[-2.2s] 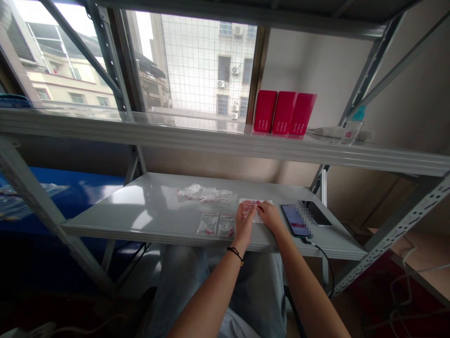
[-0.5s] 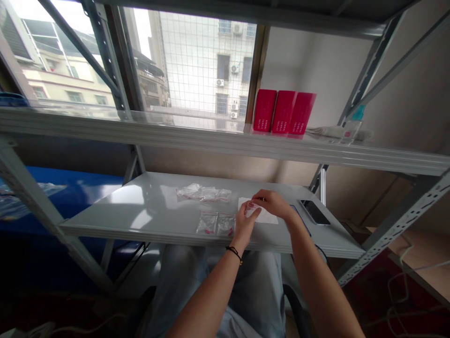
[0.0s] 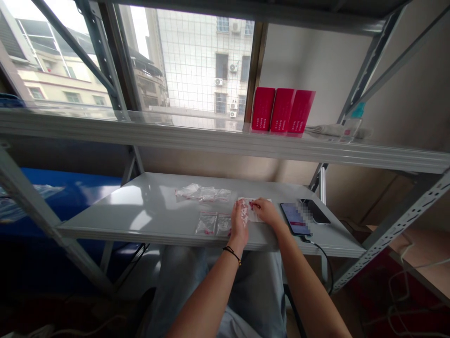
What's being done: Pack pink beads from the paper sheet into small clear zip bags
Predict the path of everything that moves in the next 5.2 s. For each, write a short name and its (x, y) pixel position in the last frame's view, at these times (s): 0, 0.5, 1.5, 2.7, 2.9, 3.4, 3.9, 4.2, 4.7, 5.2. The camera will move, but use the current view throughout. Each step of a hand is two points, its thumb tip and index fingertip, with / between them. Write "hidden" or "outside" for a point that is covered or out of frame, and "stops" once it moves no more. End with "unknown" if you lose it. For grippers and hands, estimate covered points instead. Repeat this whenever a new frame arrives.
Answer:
small clear zip bag: (244, 210) (244, 211) (252, 211) (223, 284) (221, 285) (222, 287) (219, 287) (183, 224) (206, 223) (206, 223)
left hand: (239, 201)/(245, 201) (241, 201)/(246, 201) (251, 203)/(256, 204) (219, 275)/(217, 286) (218, 276)/(218, 283) (220, 277)/(220, 286) (213, 269)/(210, 281) (182, 210)/(182, 216) (194, 204)/(194, 203) (214, 217)/(219, 216)
right hand: (254, 205)/(250, 205) (252, 208)/(249, 209) (257, 199)/(253, 201) (228, 275)/(231, 285) (226, 275)/(229, 289) (223, 279)/(226, 289) (231, 272)/(248, 283) (240, 262)/(248, 278) (232, 274)/(237, 289) (241, 269)/(239, 280)

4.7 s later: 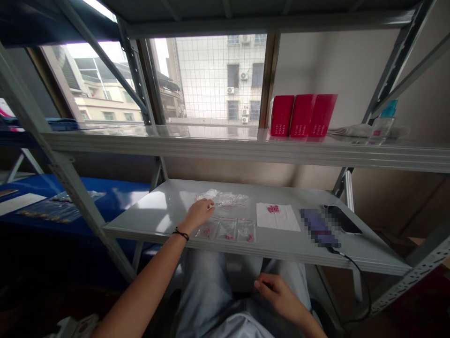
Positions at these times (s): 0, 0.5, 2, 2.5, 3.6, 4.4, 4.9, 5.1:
small clear zip bag: hidden (239, 208) (236, 303) (241, 296) (268, 216) stops
left hand: (214, 208)/(214, 208) (235, 222)/(239, 221) (240, 328)/(244, 289) (243, 311)/(247, 289) (268, 207)/(271, 212) stops
right hand: (254, 281)/(260, 297) (264, 277)/(262, 288) (250, 327)/(236, 319) (263, 301)/(252, 296) (282, 212)/(276, 210) (283, 212)/(276, 208) (279, 211)/(276, 212) (279, 211)/(276, 212)

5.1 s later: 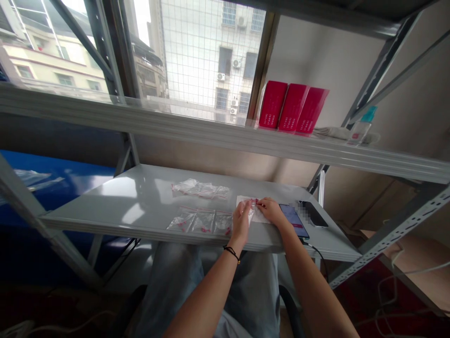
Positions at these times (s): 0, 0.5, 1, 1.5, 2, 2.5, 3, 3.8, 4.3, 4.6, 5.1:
right hand: (258, 205)/(256, 206) (260, 199)/(257, 202) (259, 194)/(256, 195) (262, 204)/(254, 201) (262, 204)/(256, 203) (258, 202)/(256, 203) (260, 202)/(258, 203) (260, 204)/(256, 204) (258, 205)/(255, 206) (258, 204)/(255, 206) (254, 199)/(252, 202)

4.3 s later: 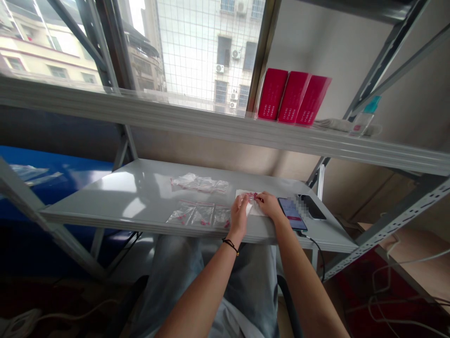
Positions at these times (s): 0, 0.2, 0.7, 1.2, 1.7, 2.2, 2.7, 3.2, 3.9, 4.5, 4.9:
small clear zip bag: (245, 206) (246, 206) (248, 206) (241, 243) (209, 278) (211, 282) (212, 285) (214, 293) (160, 211) stops
right hand: (257, 199)/(254, 200) (257, 198)/(254, 200) (252, 193)/(250, 196) (248, 243)/(243, 246) (220, 275)/(219, 270) (219, 274)/(219, 281) (219, 275)/(221, 285) (213, 284)/(225, 294) (229, 269)/(239, 285) stops

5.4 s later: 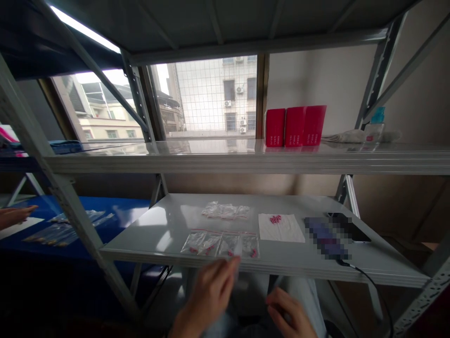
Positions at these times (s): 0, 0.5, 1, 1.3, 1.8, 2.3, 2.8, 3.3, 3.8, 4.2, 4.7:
small clear zip bag: (236, 253) (242, 319) (245, 330) (243, 331) (239, 327) (242, 310) (253, 226) (255, 227) (256, 228) stops
left hand: (226, 268)/(237, 255) (238, 313)/(251, 302) (241, 314)/(250, 298) (243, 312)/(247, 295) outside/(250, 307) (248, 329)/(249, 295) (258, 222)/(254, 213) (262, 224)/(259, 219) (264, 226)/(261, 220) stops

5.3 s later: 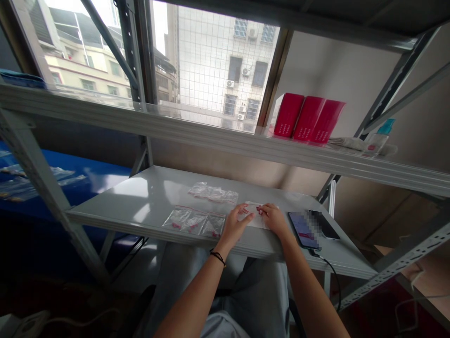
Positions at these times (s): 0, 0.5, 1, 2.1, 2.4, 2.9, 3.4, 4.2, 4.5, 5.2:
small clear zip bag: (245, 213) (244, 214) (244, 214) (247, 213) (249, 213) (238, 296) (229, 299) (229, 313) (225, 310) (192, 217)
right hand: (262, 212)/(256, 211) (265, 214)/(258, 211) (263, 213)/(257, 211) (260, 205)/(252, 205) (256, 211)/(252, 212) (244, 283)/(245, 283) (240, 288)/(241, 305) (232, 295)/(236, 310) (227, 290)/(238, 305) (247, 268)/(244, 265)

